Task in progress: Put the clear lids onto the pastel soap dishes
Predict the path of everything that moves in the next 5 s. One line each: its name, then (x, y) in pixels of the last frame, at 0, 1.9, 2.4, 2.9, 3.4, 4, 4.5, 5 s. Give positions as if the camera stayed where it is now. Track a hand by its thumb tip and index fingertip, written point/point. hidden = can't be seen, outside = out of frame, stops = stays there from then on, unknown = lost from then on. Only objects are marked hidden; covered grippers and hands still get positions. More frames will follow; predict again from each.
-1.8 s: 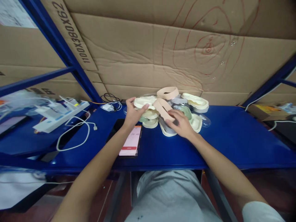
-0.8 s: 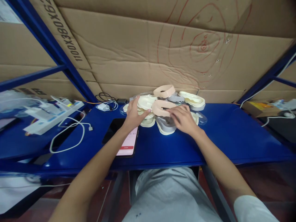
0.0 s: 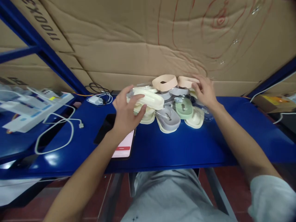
peach slotted soap dish: (165, 82) (165, 82) (165, 82) (165, 82) (167, 77) (176, 147) (168, 141) (167, 140)
cream soap dish base: (149, 99) (148, 98) (149, 95) (172, 146) (170, 144) (166, 139) hidden hidden
left hand: (146, 106)/(144, 97) (133, 108)/(136, 95) (139, 104)/(143, 100) (168, 155)/(170, 154) (165, 156)/(170, 152) (165, 159)/(164, 143) (160, 156)/(162, 151) (159, 154)/(161, 150)

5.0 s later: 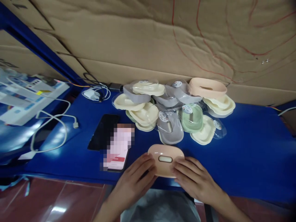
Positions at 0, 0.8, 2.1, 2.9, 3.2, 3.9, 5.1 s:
peach slotted soap dish: (208, 88) (208, 88) (208, 88) (208, 88) (208, 88) (206, 88) (164, 163)
peach slotted soap dish: (166, 160) (166, 162) (165, 161) hidden hidden (259, 142) (259, 142)
clear lid with sticker: (167, 121) (169, 124) (165, 158) hidden hidden (265, 140) (265, 140)
left hand: (154, 175)/(158, 172) (156, 131)/(163, 124) (157, 174)/(158, 166) (147, 165)/(154, 155) (132, 114)/(136, 107) (134, 114)/(138, 112) (148, 127)/(149, 124)
right hand: (179, 178)/(171, 172) (186, 174)/(179, 168) (178, 175)/(171, 163) unknown

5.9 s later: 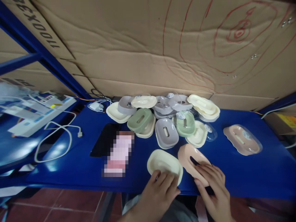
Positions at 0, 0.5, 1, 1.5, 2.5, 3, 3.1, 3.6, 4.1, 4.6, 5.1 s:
peach slotted soap dish: (195, 162) (166, 166) (167, 168) (166, 169) (166, 171) (205, 171) (216, 169) (234, 147) stops
clear lid with sticker: (184, 120) (184, 120) (184, 120) (184, 122) (166, 169) (207, 169) (219, 166) (236, 143) stops
lavender slotted soap dish: (166, 132) (166, 132) (166, 132) (166, 132) (166, 132) (166, 132) (166, 132) (166, 132) (166, 136) (180, 132) (183, 124)
cream soap dish base: (166, 144) (166, 144) (166, 144) (166, 144) (166, 144) (166, 144) (166, 144) (166, 144) (166, 144) (163, 147) (162, 151)
left hand: (180, 190)/(179, 179) (153, 178)/(159, 170) (155, 177)/(160, 170) (155, 179)/(160, 171) (156, 183)/(156, 167) (154, 178)/(156, 164) (154, 176)/(157, 165) (152, 177)/(157, 169) (148, 132)/(153, 130) (154, 151)/(158, 148) (154, 159)/(152, 158)
right hand: (198, 180)/(195, 170) (172, 184)/(165, 176) (184, 160)/(178, 147) (183, 131)/(184, 119) (175, 188)/(170, 173) (212, 189)/(216, 177) (222, 187)/(229, 175) (234, 156)/(245, 144) (165, 151)/(161, 142) (187, 149)/(183, 140) (194, 135)/(191, 131)

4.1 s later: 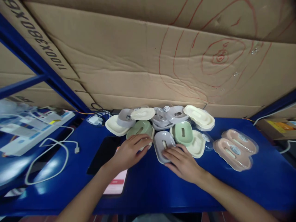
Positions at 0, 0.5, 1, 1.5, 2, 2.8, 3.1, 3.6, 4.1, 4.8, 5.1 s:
lavender slotted soap dish: (165, 146) (178, 142) (181, 133) (182, 134) (165, 153) (160, 156) (161, 154) (162, 152) stops
cream soap dish base: (163, 159) (162, 157) (162, 162) (163, 165) (158, 167) (159, 169) hidden hidden hidden hidden hidden
clear lid with sticker: (142, 112) (142, 112) (142, 112) (142, 112) (142, 112) (142, 112) (142, 112) (141, 112) (141, 112) (156, 135) (164, 148)
left hand: (147, 144)/(152, 141) (153, 163)/(157, 160) (154, 172)/(152, 171) (158, 176)/(156, 169) (156, 167)/(156, 156) (158, 174)/(159, 164) (145, 139)/(146, 139) (135, 117)/(138, 111) (139, 117)/(140, 108) unknown
right hand: (164, 162)/(161, 153) (186, 159)/(181, 150) (192, 144)/(189, 141) (176, 162)/(171, 158) (175, 167)/(170, 164) (168, 169)/(161, 162) (169, 167)/(162, 160) (170, 164)/(162, 157) (170, 165)/(163, 158) (178, 163)/(177, 147) (174, 160)/(170, 146)

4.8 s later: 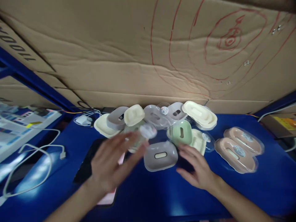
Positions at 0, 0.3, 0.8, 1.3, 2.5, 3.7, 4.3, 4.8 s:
lavender slotted soap dish: (160, 155) (160, 156) (163, 156) (164, 156) (160, 151) (197, 162) (262, 139) (263, 140)
clear lid with sticker: (151, 138) (160, 152) (163, 152) (164, 153) (161, 149) (199, 157) (264, 137) (266, 137)
right hand: (177, 171)/(175, 154) (172, 166)/(167, 150) (171, 168)/(169, 151) (170, 172)/(170, 155) (170, 166)/(162, 151) (203, 175)/(202, 151) (261, 146)/(269, 141) (236, 145)/(235, 140)

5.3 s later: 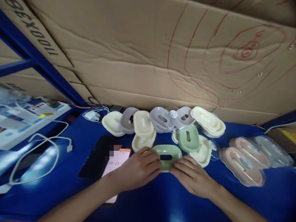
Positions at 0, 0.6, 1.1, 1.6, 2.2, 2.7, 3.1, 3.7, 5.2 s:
green slotted soap dish: (166, 157) (168, 158) (174, 163) (174, 173) (174, 190) (177, 159) (165, 161) stops
cream soap dish base: (143, 123) (145, 128) (165, 157) (167, 160) (159, 154) (159, 164) (161, 173) (163, 176) hidden
clear lid with sticker: (173, 116) (173, 116) (173, 116) (173, 116) (173, 116) (173, 116) (173, 116) (173, 116) (163, 155)
left hand: (160, 166)/(161, 165) (141, 142)/(147, 140) (146, 168)/(156, 171) (154, 174)/(154, 172) (151, 167)/(151, 163) (151, 172)/(155, 165) (154, 174)/(157, 164) (156, 181)/(156, 169) (153, 169)/(162, 149)
right hand: (177, 175)/(170, 171) (180, 173)/(173, 166) (179, 173)/(179, 155) (179, 171)/(174, 162) (195, 209)/(185, 195) (188, 173)/(184, 168) (175, 177)/(170, 169) (180, 154)/(176, 143) (175, 173)/(167, 157)

